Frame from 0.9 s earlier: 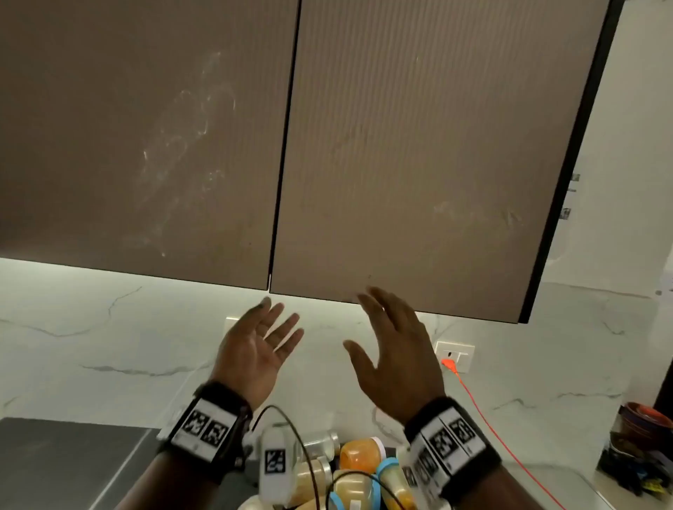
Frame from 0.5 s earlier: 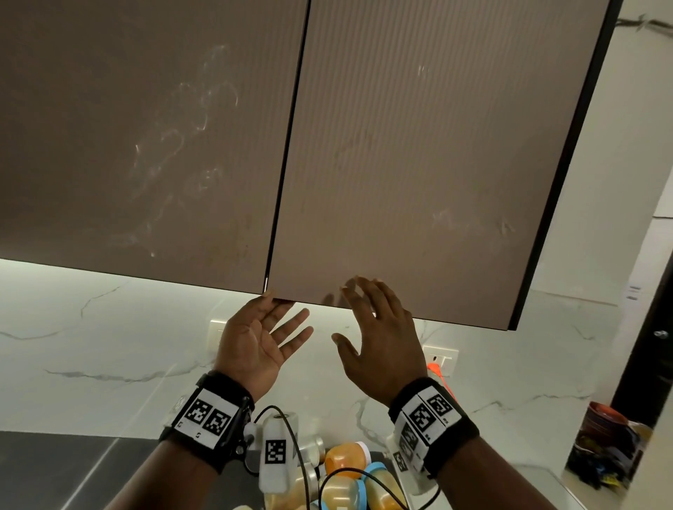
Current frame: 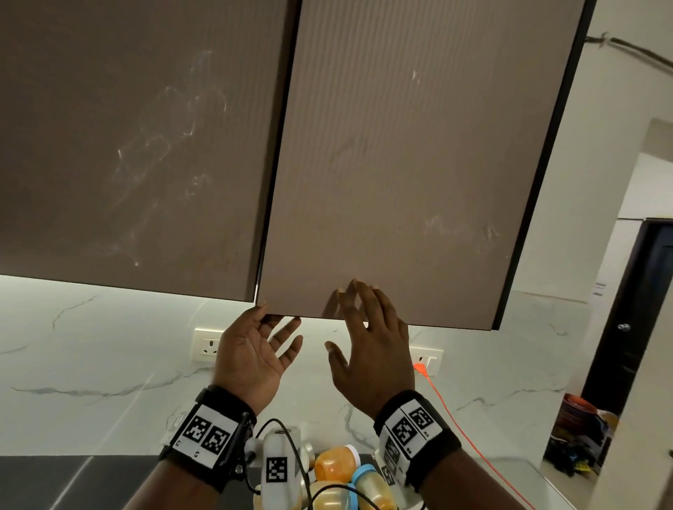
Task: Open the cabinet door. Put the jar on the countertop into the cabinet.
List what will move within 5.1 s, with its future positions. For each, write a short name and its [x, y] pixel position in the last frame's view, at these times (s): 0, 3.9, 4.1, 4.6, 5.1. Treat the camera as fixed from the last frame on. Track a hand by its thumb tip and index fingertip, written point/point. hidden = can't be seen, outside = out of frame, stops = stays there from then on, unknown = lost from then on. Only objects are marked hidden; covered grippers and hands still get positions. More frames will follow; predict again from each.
left hand: [262, 310]/[275, 302] outside outside outside outside
right hand: [324, 347]/[341, 296] outside outside outside outside

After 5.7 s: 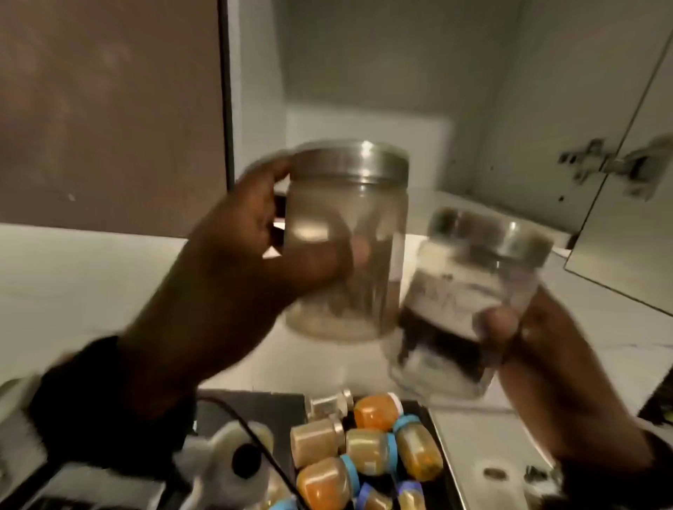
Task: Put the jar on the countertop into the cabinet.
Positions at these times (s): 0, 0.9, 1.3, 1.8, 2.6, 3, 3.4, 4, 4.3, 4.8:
large steel-lid jar of beige powder: [345, 242] [349, 95] [327, 137] [316, 137] [300, 137] stops
steel-lid jar of dark spice: [463, 305] [377, 125] [355, 154] [343, 156] stops
steel-lid jar of brown powder: [317, 442] [317, 442] [317, 442] [317, 442] [317, 442] [317, 442] [317, 442] [317, 442] [318, 435] [303, 435]
left hand: [362, 258]/[336, 152] [356, 95]/[327, 66] [323, 123]/[304, 98] [310, 132]/[303, 109] [334, 352]/[326, 345] outside [247, 495]/[247, 498] [319, 397]/[319, 379] [329, 409]/[323, 387] [322, 403]/[313, 383]
right hand: [470, 328]/[448, 276] [366, 115]/[388, 112] [348, 153]/[367, 144] [332, 149]/[358, 141] [335, 338]/[353, 342] outside outside [331, 430]/[325, 410] [335, 444]/[329, 417] [306, 437]/[320, 420]

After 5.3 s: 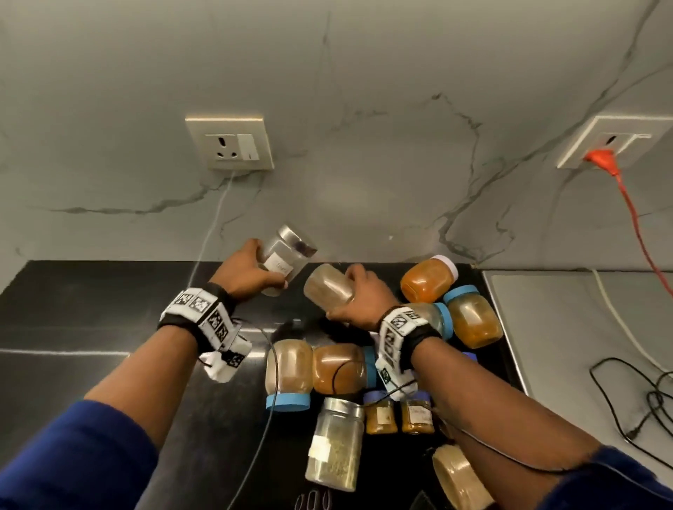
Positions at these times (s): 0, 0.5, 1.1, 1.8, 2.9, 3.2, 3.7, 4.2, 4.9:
clear labelled steel-lid jar: [284, 258] [367, 251] hidden hidden outside outside stops
steel-lid jar of brown powder: [330, 288] [475, 282] hidden hidden outside outside stops
left hand: [287, 282]/[272, 249] [371, 311]/[362, 221] unknown
right hand: [328, 320]/[344, 280] [474, 250]/[518, 188] unknown

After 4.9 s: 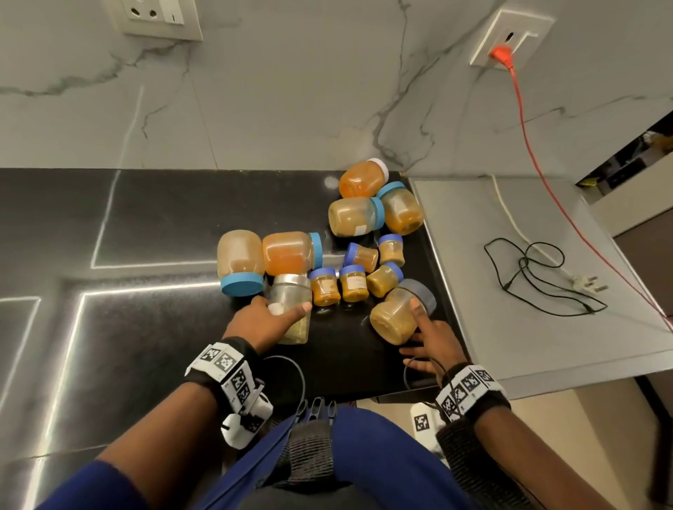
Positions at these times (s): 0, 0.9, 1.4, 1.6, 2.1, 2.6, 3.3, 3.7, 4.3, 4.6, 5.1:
steel-lid jar of green seeds: [291, 308] [319, 215] hidden hidden outside outside outside stops
wide grey-lid jar: [402, 311] [441, 248] hidden hidden hidden outside hidden hidden hidden hidden hidden
left hand: [309, 303]/[275, 305] [339, 244]/[320, 205] unknown
right hand: [411, 300]/[413, 320] [432, 268]/[441, 232] unknown

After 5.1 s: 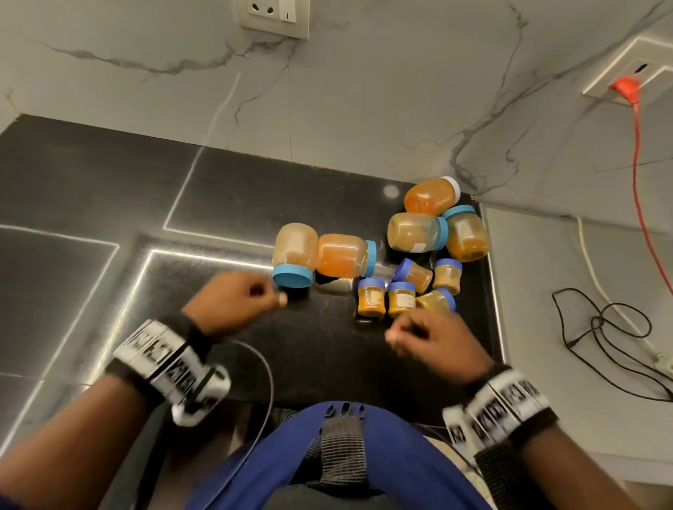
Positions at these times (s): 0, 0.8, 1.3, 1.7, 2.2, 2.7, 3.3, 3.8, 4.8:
blue-lid jar of beige powder: [296, 254] [280, 235] outside hidden hidden outside outside hidden hidden
blue-lid jar of orange powder: [345, 257] [350, 229] [598, 167] hidden hidden outside outside outside outside
left hand: [287, 317]/[271, 323] [292, 246]/[263, 213] [503, 63]/outside unknown
right hand: [391, 349]/[394, 352] [341, 259]/[364, 213] outside/[642, 95] unknown

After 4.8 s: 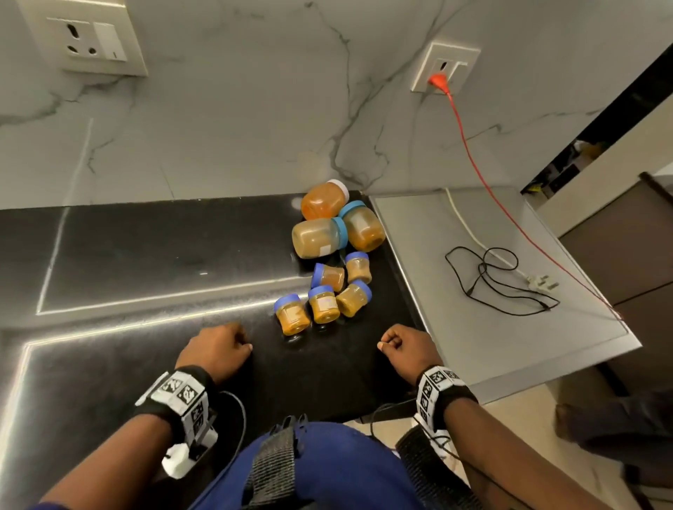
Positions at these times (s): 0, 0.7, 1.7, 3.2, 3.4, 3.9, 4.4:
labelled blue-lid jar of pale powder: [319, 238] [330, 227] outside outside outside hidden hidden
blue-lid jar of amber powder: [363, 226] [356, 224] [432, 53] outside outside hidden hidden
left hand: [247, 351]/[244, 349] [326, 248]/[309, 219] [325, 134]/outside unknown
right hand: [380, 350]/[384, 351] [347, 224]/[367, 215] [408, 105]/[449, 24] outside outside [427, 32]/[454, 11] [375, 377]/[382, 364]

